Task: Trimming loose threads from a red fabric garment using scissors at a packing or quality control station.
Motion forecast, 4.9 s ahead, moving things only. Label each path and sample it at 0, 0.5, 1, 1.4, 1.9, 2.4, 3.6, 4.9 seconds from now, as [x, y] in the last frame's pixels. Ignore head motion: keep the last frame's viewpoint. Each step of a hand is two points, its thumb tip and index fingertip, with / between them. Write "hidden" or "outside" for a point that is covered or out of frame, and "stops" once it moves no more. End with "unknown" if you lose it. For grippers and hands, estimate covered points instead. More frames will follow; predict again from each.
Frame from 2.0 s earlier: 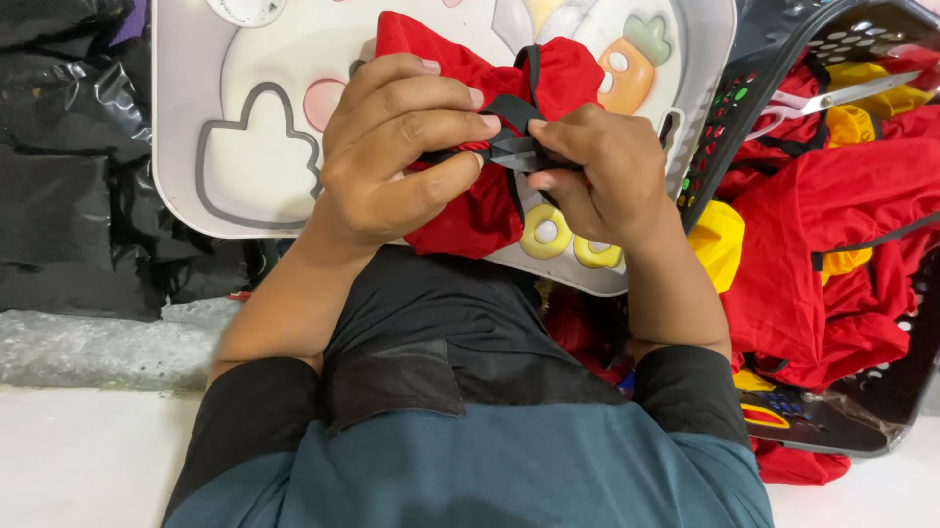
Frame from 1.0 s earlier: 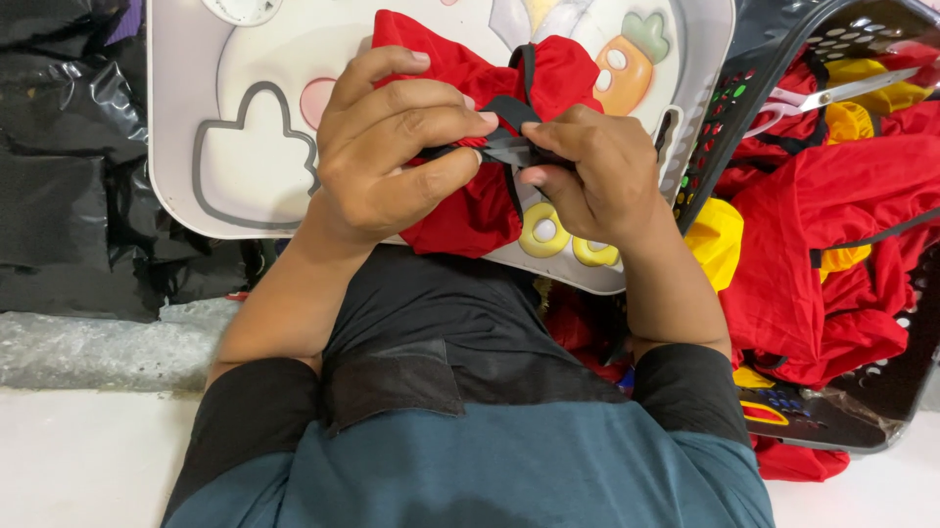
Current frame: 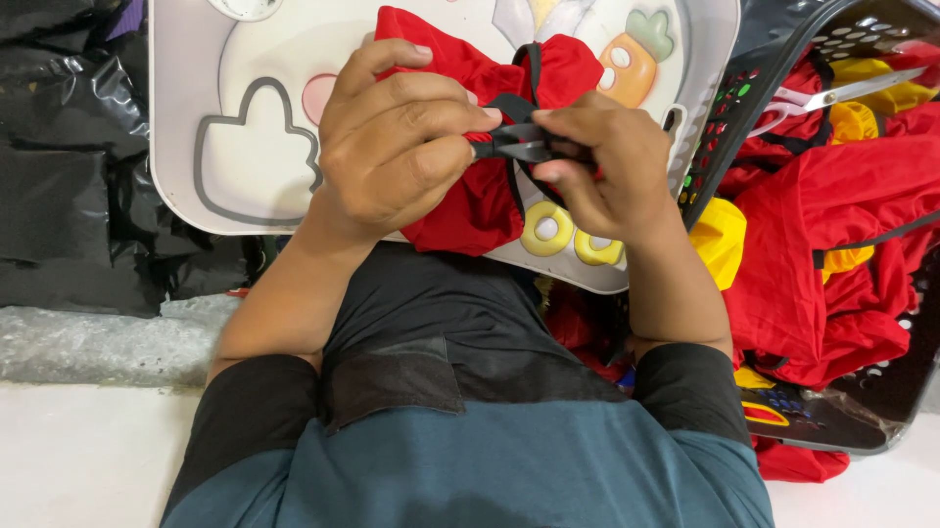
red garment with black trim: [485, 126] [486, 129] [491, 136] [491, 137] [487, 134] [502, 130] [496, 145] [497, 138]
black thread snips: [546, 144] [568, 157] [606, 122] [581, 115] [594, 109] [612, 167] [590, 91] [613, 181]
left hand: [481, 114]/[459, 152] [484, 116]/[474, 135] [497, 130]/[507, 128] [482, 128]/[502, 124] [476, 149]/[505, 124] [473, 111]/[462, 124] [442, 99]/[466, 98] [453, 95]/[430, 129]
right hand: [527, 163]/[545, 119] [520, 183]/[561, 128] [562, 121]/[566, 119] [562, 133]/[570, 82] [572, 118]/[604, 92] [595, 106]/[607, 133] [564, 111]/[583, 60] [593, 127]/[617, 137]

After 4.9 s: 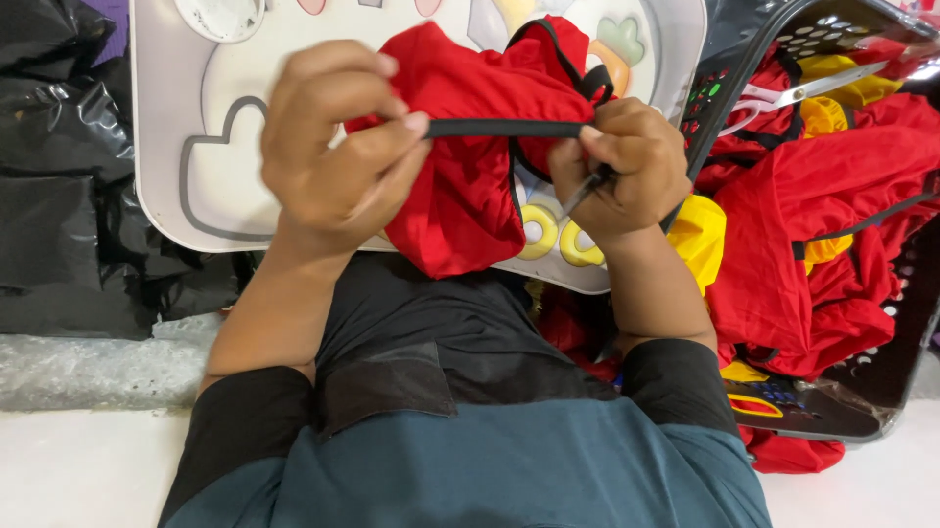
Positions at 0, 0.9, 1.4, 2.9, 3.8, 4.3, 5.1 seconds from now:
red garment with black trim: [477, 144] [487, 144] [482, 138] [470, 143] [478, 124] [483, 131] [469, 143]
black thread snips: [593, 182] [586, 193] [559, 175] [526, 163] [609, 133] [605, 125] [635, 82]
left hand: [431, 104]/[409, 137] [464, 137]/[488, 114] [485, 129]/[470, 141] [454, 121]/[440, 163] [496, 144]/[447, 77] [470, 117]/[466, 108] [409, 128]/[408, 118]
right hand: [572, 130]/[594, 139] [569, 135]/[589, 146] [531, 134]/[554, 133] [505, 177]/[526, 145] [567, 107]/[582, 100] [565, 112]/[574, 122] [595, 88]/[598, 92]

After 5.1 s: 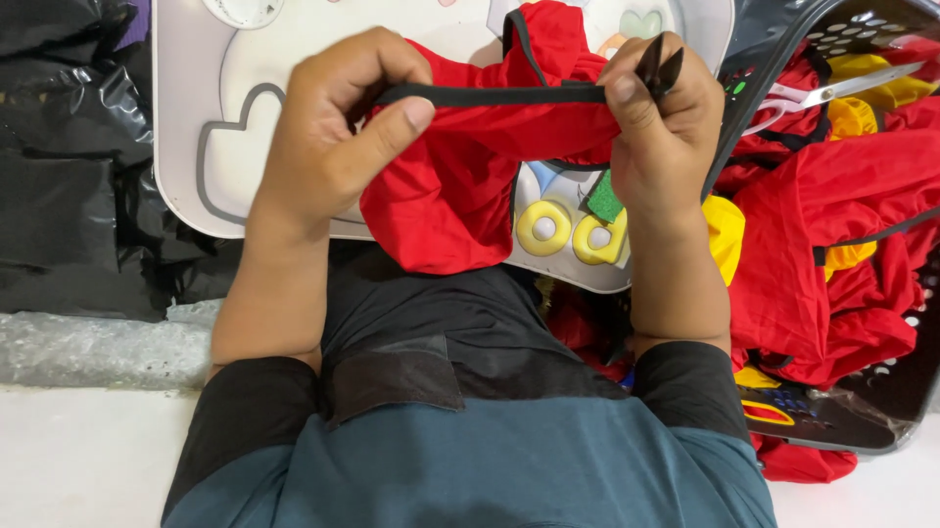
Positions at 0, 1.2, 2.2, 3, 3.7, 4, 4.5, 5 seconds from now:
black thread snips: [655, 76] [610, 138] [552, 143] [576, 126] [551, 128] [548, 127] [537, 132] [532, 131]
left hand: [421, 119]/[421, 108] [460, 107]/[476, 99] [496, 146]/[501, 120] [493, 129]/[496, 112] [483, 133]/[489, 101] [481, 139]/[488, 108] [480, 138]/[489, 111] [483, 140]/[494, 114]
right hand: [613, 82]/[616, 86] [581, 150]/[624, 84] [530, 144]/[554, 126] [553, 125]/[586, 113] [524, 139]/[543, 106] [528, 133]/[547, 111] [516, 138]/[538, 115] [518, 135]/[535, 119]

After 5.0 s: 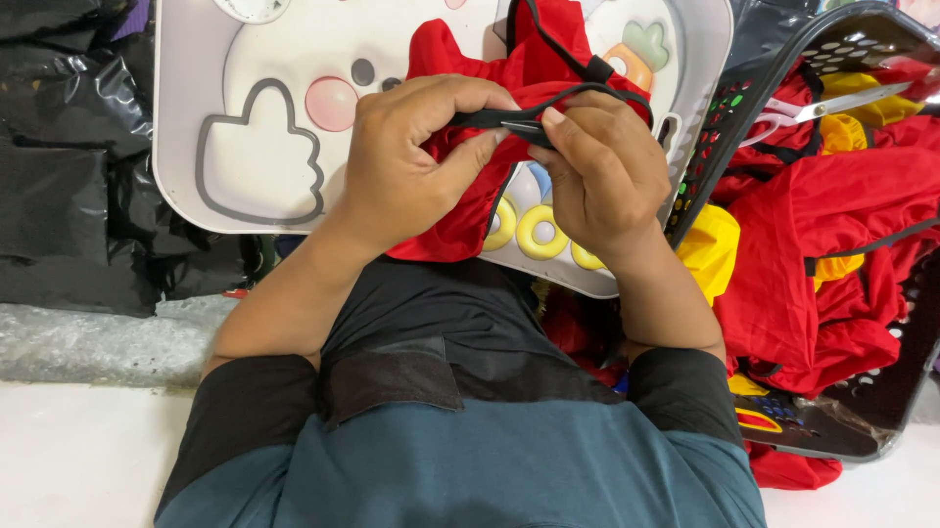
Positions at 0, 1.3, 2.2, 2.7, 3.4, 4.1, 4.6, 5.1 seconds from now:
red garment with black trim: [502, 120] [489, 121] [523, 101] [529, 97] [523, 103] [522, 101] [529, 96] [531, 98]
black thread snips: [543, 132] [657, 123] [612, 217] [641, 175] [683, 114] [645, 129] [591, 148] [558, 149]
left hand: [495, 140]/[508, 113] [468, 90]/[456, 92] [468, 101]/[452, 132] [480, 104]/[496, 91] [433, 97]/[454, 134] [496, 151]/[468, 132] [475, 156]/[493, 136] [496, 161]/[511, 144]
right hand: [528, 136]/[548, 120] [603, 124]/[612, 116] [626, 125]/[624, 153] [598, 122]/[604, 112] [636, 121]/[621, 117] [583, 131]/[581, 122] [567, 162]/[597, 117] [538, 162]/[559, 131]

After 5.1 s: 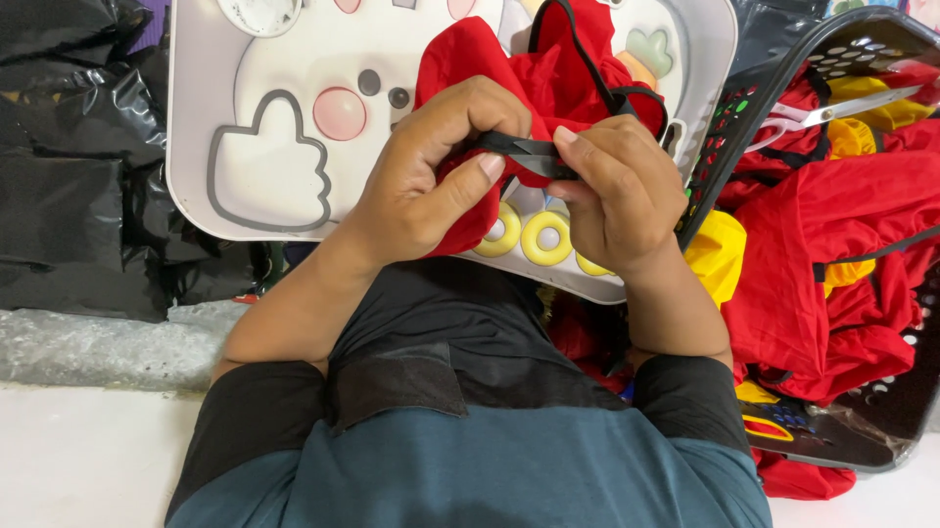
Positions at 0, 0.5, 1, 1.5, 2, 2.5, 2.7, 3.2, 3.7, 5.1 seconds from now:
black thread snips: [558, 158] [580, 154] [566, 154] [598, 150] [570, 157] [601, 145] [574, 152] [560, 155] [611, 194] [634, 138]
left hand: [496, 171]/[510, 155] [496, 167]/[512, 148] [512, 170]/[516, 151] [509, 165]/[521, 144] [510, 168]/[520, 150] [506, 161]/[515, 143] [506, 164]/[516, 146] [503, 163]/[510, 147] [518, 185]/[532, 167] [483, 140]/[490, 145]
right hand: [539, 171]/[559, 140] [566, 169]/[577, 134] [546, 164]/[563, 138] [580, 162]/[600, 129] [553, 162]/[568, 137] [582, 158]/[597, 121] [558, 155]/[573, 128] [545, 157]/[559, 136] [544, 174]/[573, 163] [581, 133]/[573, 125]

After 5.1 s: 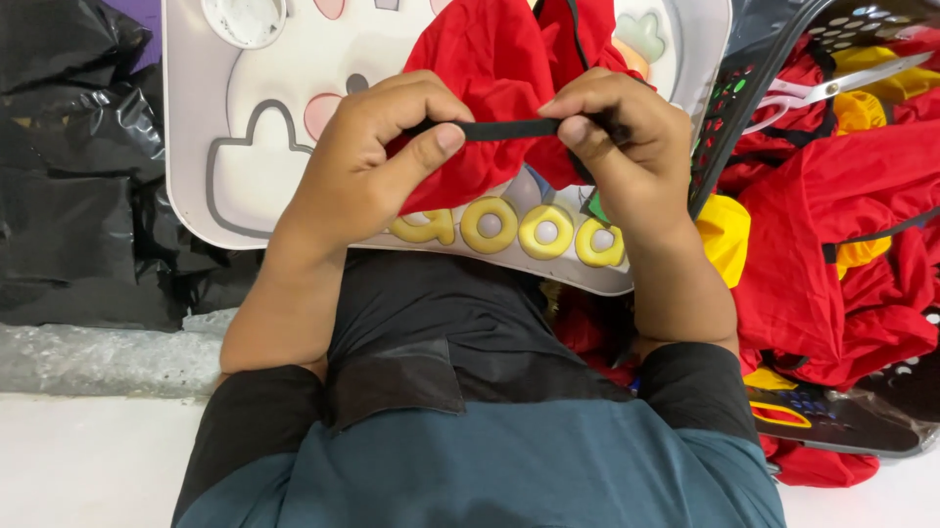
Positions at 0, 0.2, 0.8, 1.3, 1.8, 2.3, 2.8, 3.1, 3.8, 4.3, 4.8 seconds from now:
black thread snips: [614, 129] [611, 123] [565, 135] [539, 147] [536, 150] [605, 142] [605, 144] [620, 150] [637, 94] [660, 78] [612, 136]
left hand: [457, 139]/[466, 144] [460, 140]/[466, 147] [462, 158]/[462, 130] [455, 149]/[440, 135] [458, 158]/[445, 136] [498, 174]/[495, 155] [451, 152]/[453, 135] [480, 154]/[468, 147] [433, 113]/[437, 135] [401, 147]/[424, 141] [428, 141]/[437, 135]
right hand: [561, 127]/[552, 119] [553, 130]/[548, 117] [541, 148]/[567, 113] [517, 158]/[548, 129] [513, 156]/[543, 136] [591, 158]/[621, 107] [573, 107]/[592, 105] [617, 97]/[642, 106] [593, 91]/[585, 100] [614, 93]/[605, 90] [578, 91]/[583, 80]

